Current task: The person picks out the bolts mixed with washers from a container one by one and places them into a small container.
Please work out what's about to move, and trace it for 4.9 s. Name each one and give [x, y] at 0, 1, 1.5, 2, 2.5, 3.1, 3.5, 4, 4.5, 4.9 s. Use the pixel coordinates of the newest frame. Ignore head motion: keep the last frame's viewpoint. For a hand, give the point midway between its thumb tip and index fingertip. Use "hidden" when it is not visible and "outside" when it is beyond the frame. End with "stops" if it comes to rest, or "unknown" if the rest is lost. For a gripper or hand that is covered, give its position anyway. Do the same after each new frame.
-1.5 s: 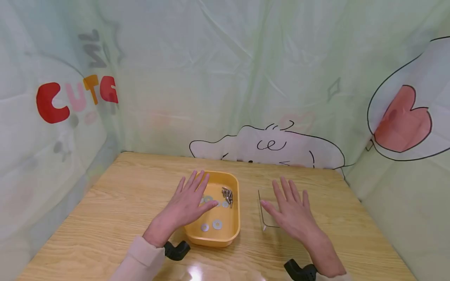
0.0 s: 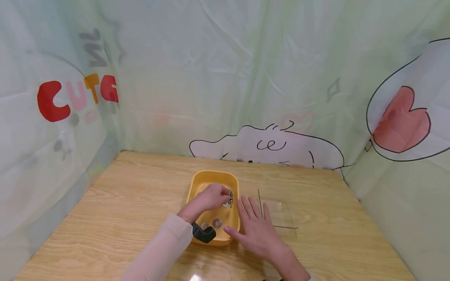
left hand: [240, 198] [242, 202] [243, 201] [244, 205] [245, 201] [245, 197] [243, 192] [248, 189] [256, 191] [264, 193]

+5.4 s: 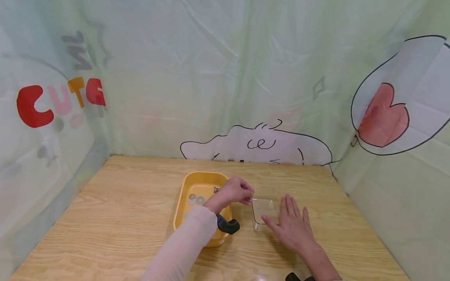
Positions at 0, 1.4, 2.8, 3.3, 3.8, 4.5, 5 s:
small silver bolt: [251, 200] [270, 208] hidden hidden hidden [273, 214] [273, 214]
left hand: [264, 194] [281, 203] [270, 189] [261, 185] [252, 183] [241, 181] [231, 184]
right hand: [284, 206] [283, 207] [277, 200] unknown

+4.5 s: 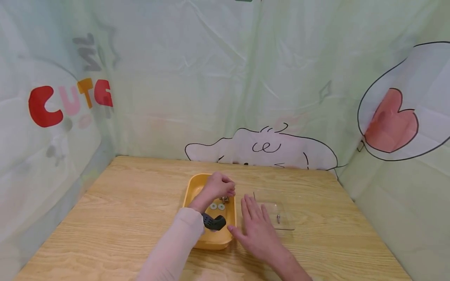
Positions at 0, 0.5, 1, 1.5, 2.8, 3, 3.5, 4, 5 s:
small silver bolt: hidden hidden hidden hidden hidden [229, 200] [229, 194] [233, 190] [252, 192]
left hand: [246, 184] [236, 187] [232, 193] [235, 195] [241, 197] [241, 196] [241, 192] [246, 188] [264, 193]

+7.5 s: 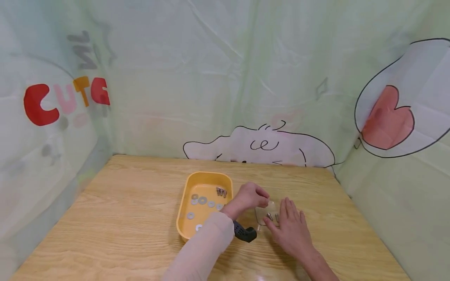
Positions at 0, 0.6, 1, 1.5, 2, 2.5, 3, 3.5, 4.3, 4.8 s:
left hand: [279, 199] [269, 193] [262, 188] [246, 183] [238, 187] [237, 193] [236, 200] [238, 204] stops
right hand: [285, 208] [282, 204] [276, 202] [263, 200] [249, 206] [239, 211] unknown

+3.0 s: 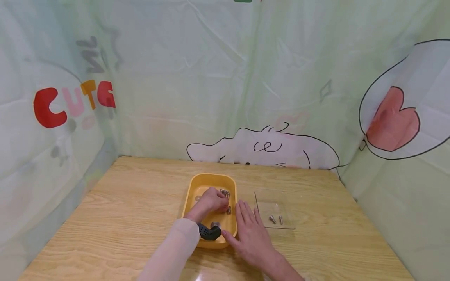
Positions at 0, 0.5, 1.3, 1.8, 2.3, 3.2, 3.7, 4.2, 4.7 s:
small silver bolt: [229, 210] [230, 210] [231, 210] [231, 208] [231, 204] [239, 198] [248, 201] [257, 202] [266, 206]
left hand: [239, 201] [241, 205] [243, 205] [243, 203] [244, 199] [252, 193] [261, 196] [269, 198] [280, 201]

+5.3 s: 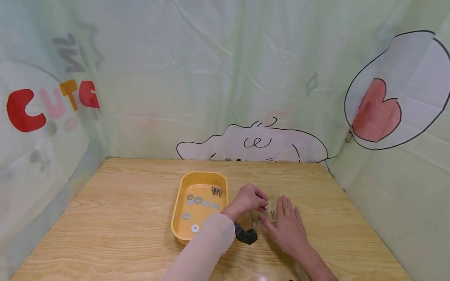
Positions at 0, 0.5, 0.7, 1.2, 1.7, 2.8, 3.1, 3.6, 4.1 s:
small silver bolt: [266, 207] [266, 216] stops
left hand: [279, 202] [279, 203] [277, 200] [266, 192] [255, 187] [230, 183] [227, 185] [229, 189] [231, 190]
right hand: [282, 206] [281, 205] [281, 206] [282, 204] [276, 199] [248, 201] [241, 204] [232, 210] [232, 210]

